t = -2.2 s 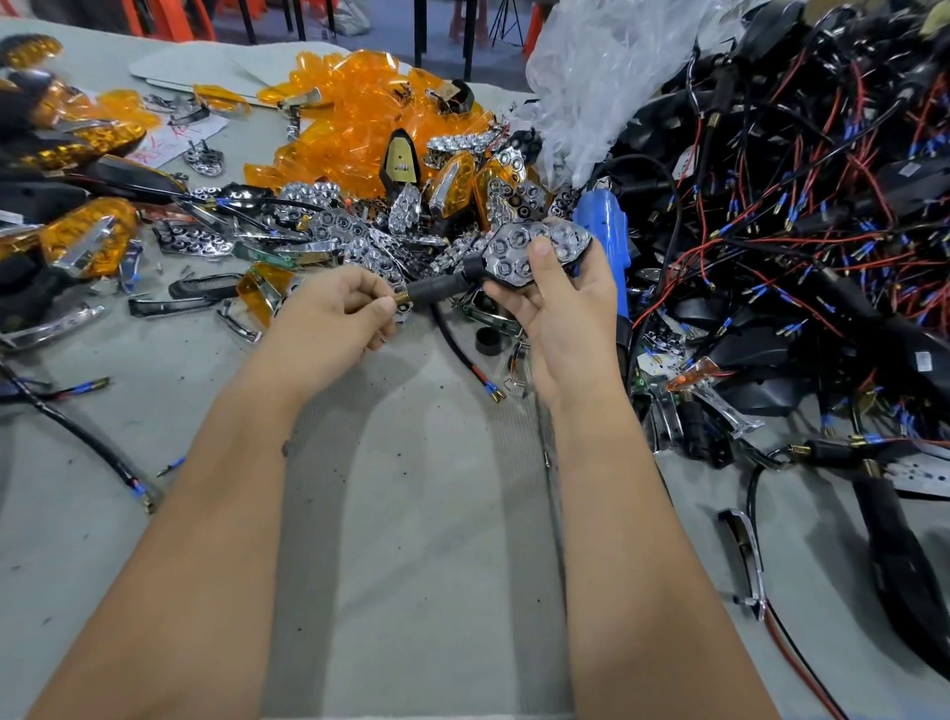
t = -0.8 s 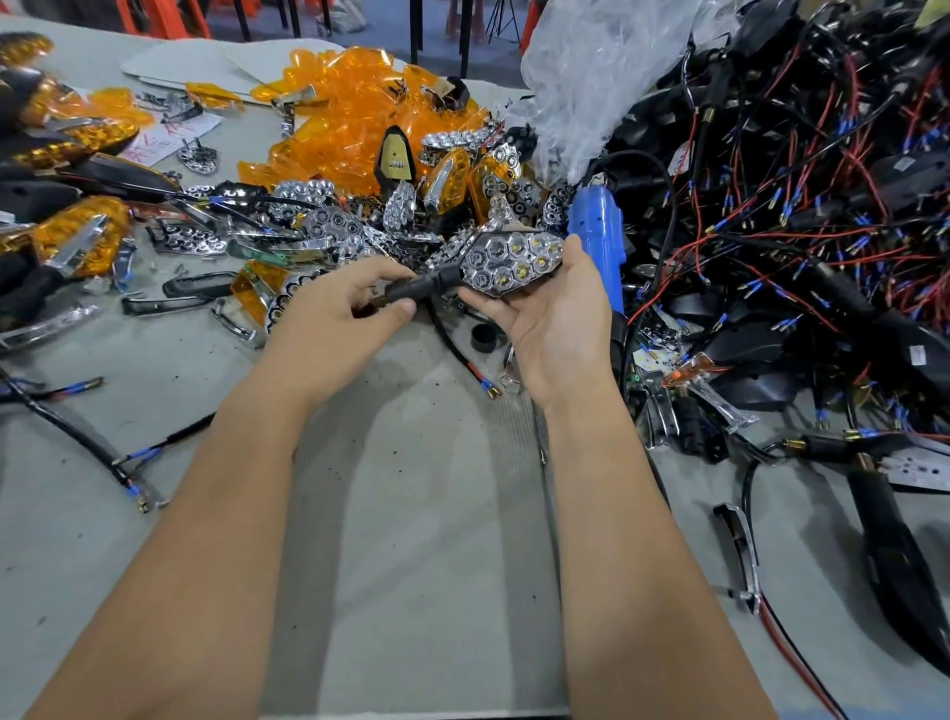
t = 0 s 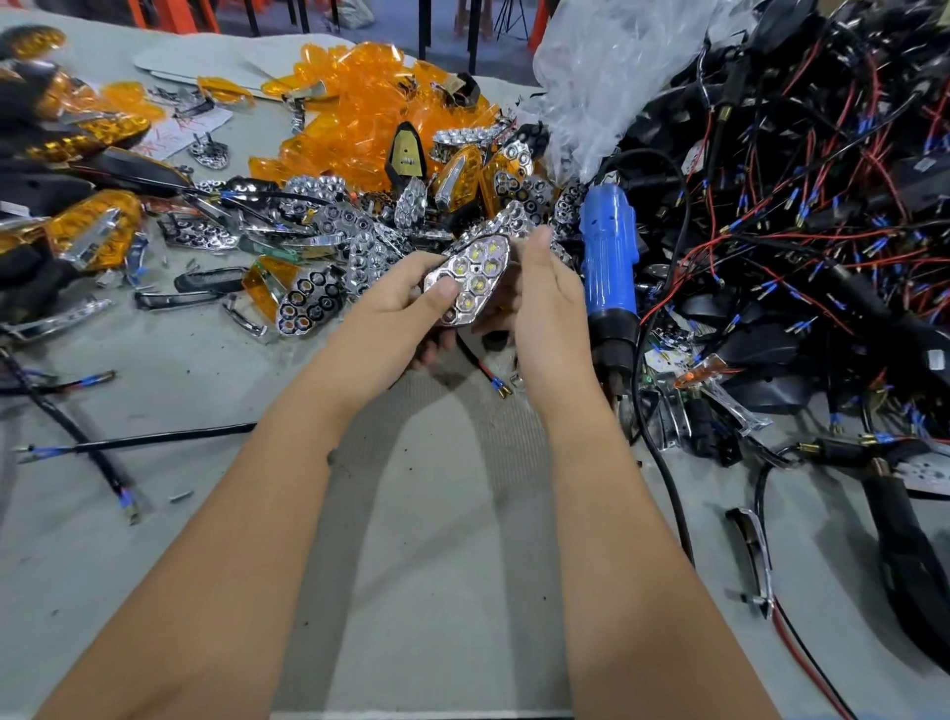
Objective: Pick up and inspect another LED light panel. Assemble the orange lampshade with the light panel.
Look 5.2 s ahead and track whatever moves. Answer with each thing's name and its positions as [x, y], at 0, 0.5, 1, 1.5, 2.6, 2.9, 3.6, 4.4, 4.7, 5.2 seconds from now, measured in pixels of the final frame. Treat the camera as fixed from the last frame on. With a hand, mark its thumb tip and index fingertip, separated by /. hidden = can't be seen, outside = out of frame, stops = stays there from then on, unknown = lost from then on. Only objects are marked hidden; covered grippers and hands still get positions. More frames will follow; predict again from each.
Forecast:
LED light panel in black housing with cable: [469, 278] [448, 287] [418, 299] [413, 318] [402, 311] stops
orange lampshade with chrome trim: [270, 285] [270, 285] [270, 285] [270, 285] [270, 266] [294, 254] [307, 262] [435, 265] stops
left hand: [451, 277]/[469, 272] [440, 277]/[453, 273] [416, 292]/[420, 298] [419, 311]/[390, 319] [246, 289]/[254, 247] [279, 277]/[256, 221] [319, 276]/[278, 229] [453, 310]/[440, 201] [458, 302]/[453, 222] [440, 287]/[456, 254]
right hand: [529, 231]/[473, 257] [463, 265]/[456, 266] [456, 262]/[448, 300] [526, 251]/[503, 270] [514, 263]/[500, 262] [483, 301]/[484, 292] [489, 282]/[491, 276] [484, 253]/[469, 218] [490, 250]/[464, 225] [466, 260]/[461, 237]

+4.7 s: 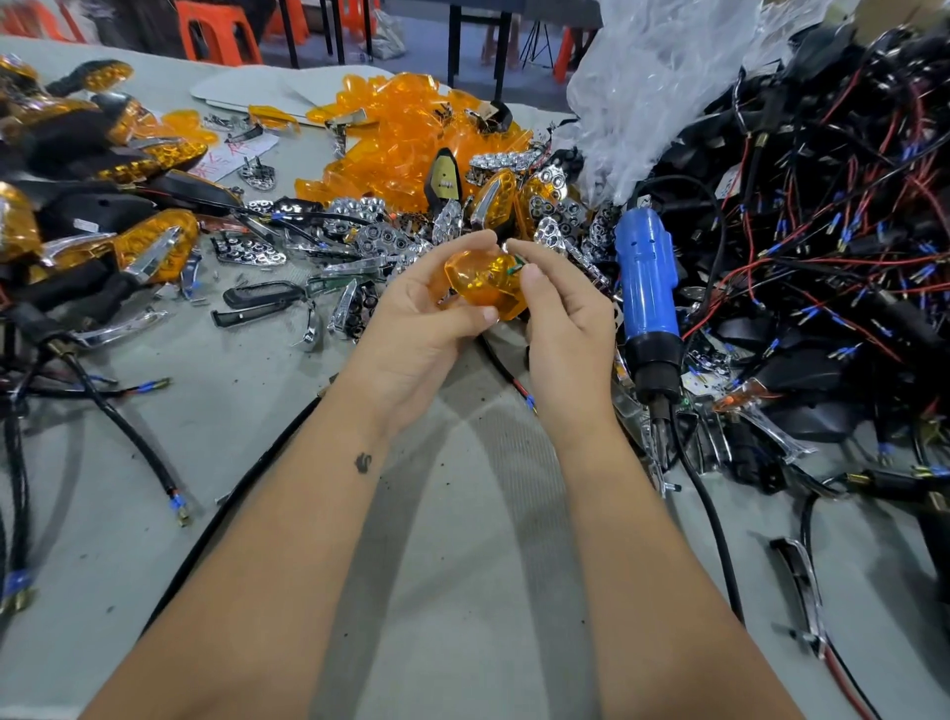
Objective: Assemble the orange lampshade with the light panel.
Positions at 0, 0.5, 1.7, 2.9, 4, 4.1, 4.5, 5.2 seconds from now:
orange lampshade with chrome trim: [485, 281] [482, 283] [486, 279] [467, 272] [467, 265] [465, 264] [485, 271] [559, 255]
left hand: [498, 320]/[496, 243] [478, 305]/[496, 273] [480, 297]/[502, 269] [447, 257]/[455, 252] [465, 260]/[467, 254] [468, 257]/[465, 257] [485, 268]/[483, 238] [454, 316]/[425, 290]
right hand: [530, 271]/[506, 246] [507, 280]/[503, 257] [510, 288]/[501, 272] [506, 264]/[507, 266] [466, 294]/[480, 291] [465, 292]/[480, 291] [470, 295]/[491, 259] [561, 251]/[544, 259]

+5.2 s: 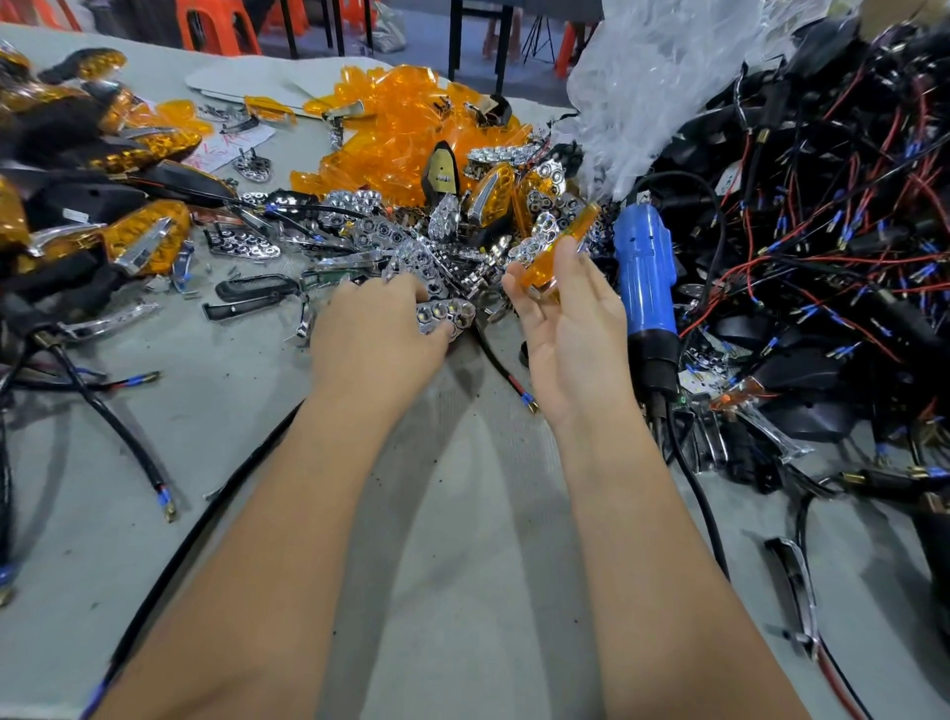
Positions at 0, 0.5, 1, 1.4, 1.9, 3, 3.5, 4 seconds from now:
LED light panel in black housing with cable: [441, 316] [449, 284] [427, 284] [429, 298] [429, 297] [436, 286] [449, 286] [444, 300]
orange lampshade with chrome trim: [555, 249] [529, 254] [490, 270] [457, 274] [456, 277] [456, 280] [459, 265] [448, 272]
left hand: [449, 312]/[419, 284] [463, 297]/[456, 270] [459, 286]/[459, 271] [439, 263]/[467, 271] [440, 256]/[466, 259] [444, 252]/[464, 241] [435, 247]/[465, 244] [420, 237]/[451, 254]
right hand: [558, 246]/[541, 254] [517, 256]/[514, 263] [478, 270]/[468, 270] [443, 293]/[458, 247] [440, 296]/[454, 244] [422, 300]/[441, 233] [434, 297]/[470, 259] [420, 305]/[457, 246]

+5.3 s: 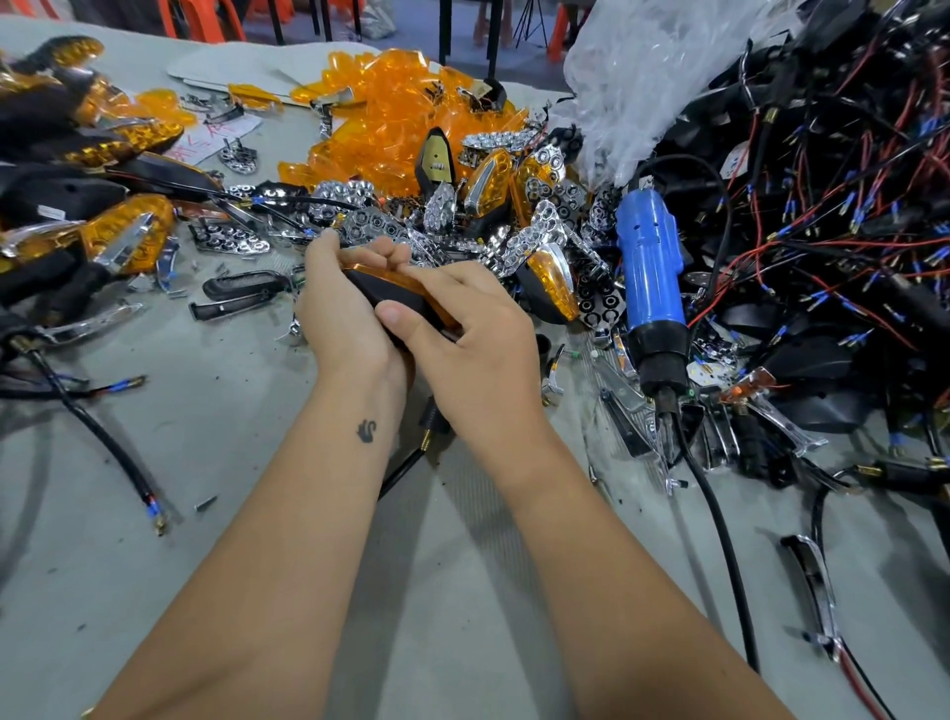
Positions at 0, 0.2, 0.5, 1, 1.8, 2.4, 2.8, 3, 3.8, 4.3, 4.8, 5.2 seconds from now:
LED light panel in black housing with cable: [398, 298] [400, 299] [415, 294] [468, 265] [459, 277] [433, 298] [481, 260] [464, 253] [359, 268] [281, 255] [318, 270] [380, 285]
orange lampshade with chrome trim: [408, 285] [403, 283] [416, 279] [425, 273] [441, 263] [427, 286] [463, 255] [449, 253] hidden hidden hidden hidden
left hand: [343, 236]/[373, 269] [344, 227]/[373, 266] [366, 225]/[396, 262] [478, 239]/[494, 222] [478, 232]/[478, 259] [395, 215]/[444, 252] [433, 207]/[474, 246] [469, 216]/[471, 236] [334, 229]/[351, 241] [251, 224]/[306, 227] [300, 230]/[343, 250] [383, 228]/[400, 256]
right hand: [385, 301]/[398, 264] [391, 303]/[408, 263] [409, 296]/[423, 268] [499, 255]/[454, 269] [457, 266]/[464, 270] [437, 271]/[429, 325] [462, 262]/[475, 259] [484, 262]/[479, 245] [520, 312]/[504, 278] [406, 336]/[394, 293] [395, 310]/[382, 306] [468, 308]/[457, 307]

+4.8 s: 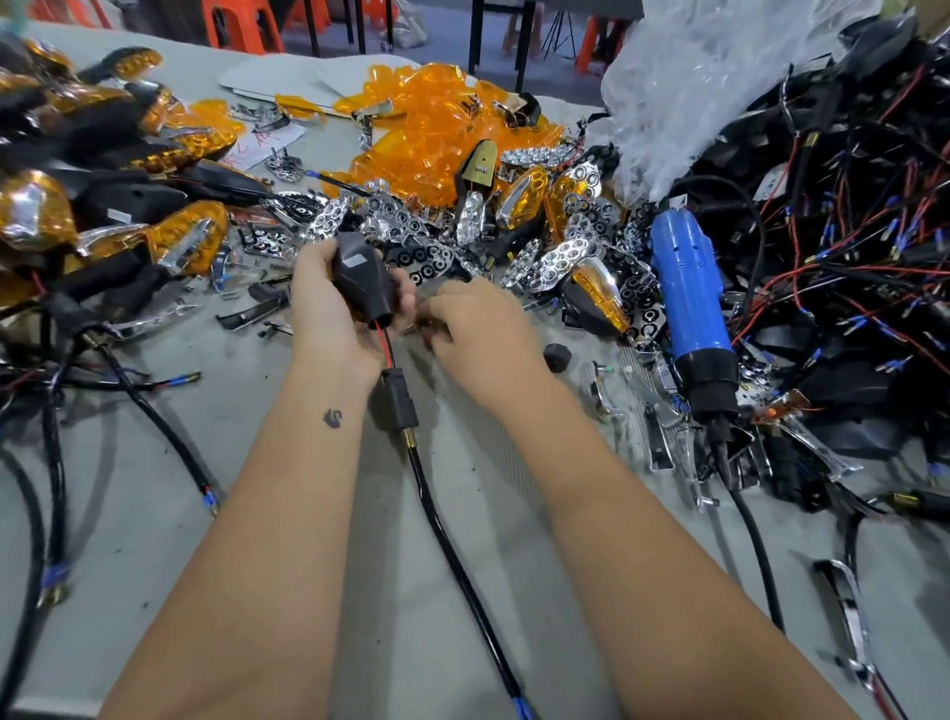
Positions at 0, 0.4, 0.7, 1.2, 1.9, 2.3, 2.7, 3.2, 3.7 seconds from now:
LED light panel in black housing with cable: [364, 278] [421, 294] [461, 300] [490, 308] stops
blue electric screwdriver: [692, 306] [692, 306] [692, 306] [692, 306] [692, 306] [692, 306] [692, 306] [692, 306] [691, 279]
small screw: hidden hidden [520, 292] [519, 274] [508, 276] [500, 278] [494, 274] hidden hidden
left hand: [349, 239]/[388, 260] [427, 240]/[441, 267] [461, 241]/[500, 272] [495, 264]/[514, 278] [491, 263]/[517, 302] [485, 261]/[526, 307] [480, 262]/[510, 297] [488, 260]/[508, 276] [476, 247]/[511, 274]
right hand: [432, 318]/[419, 314] [503, 318]/[492, 318] [528, 298]/[515, 293] [524, 289]/[521, 274] [514, 291]/[510, 279] [513, 292]/[505, 273] [513, 296]/[495, 271] [549, 276]/[529, 260] [662, 310]/[714, 262]

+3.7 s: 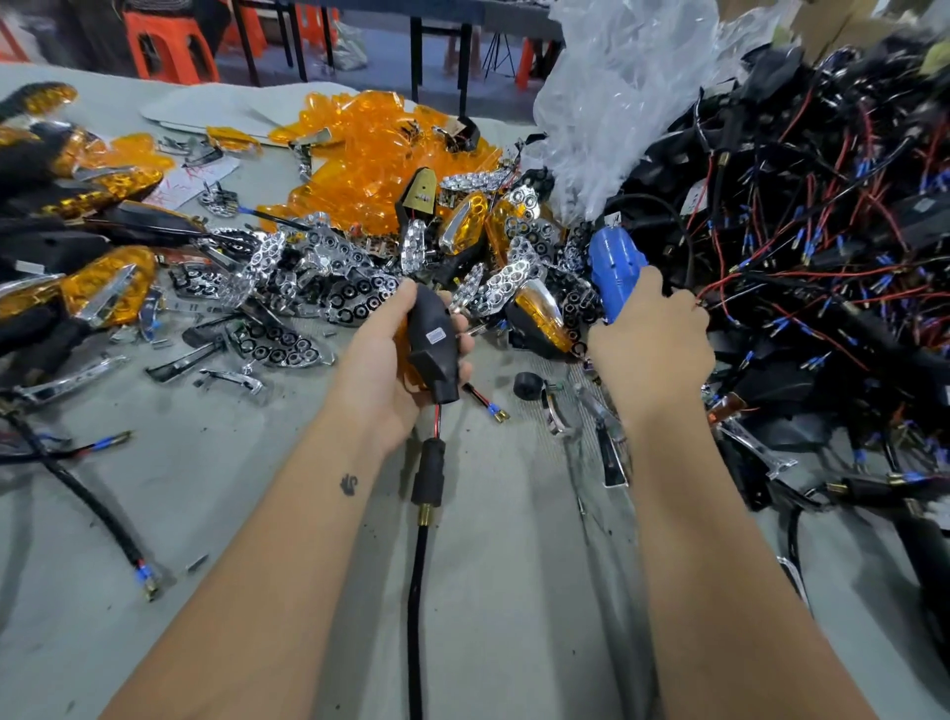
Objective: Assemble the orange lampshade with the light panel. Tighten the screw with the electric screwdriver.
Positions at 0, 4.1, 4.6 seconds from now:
orange lampshade with chrome trim: [405, 350] [407, 307] [408, 307]
blue electric screwdriver: [628, 297] [684, 258] [617, 290]
left hand: [418, 279]/[455, 303] [457, 327]/[438, 312] [458, 324]/[437, 313]
right hand: [605, 326]/[649, 277] [641, 228]/[646, 241] [584, 306]/[633, 243]

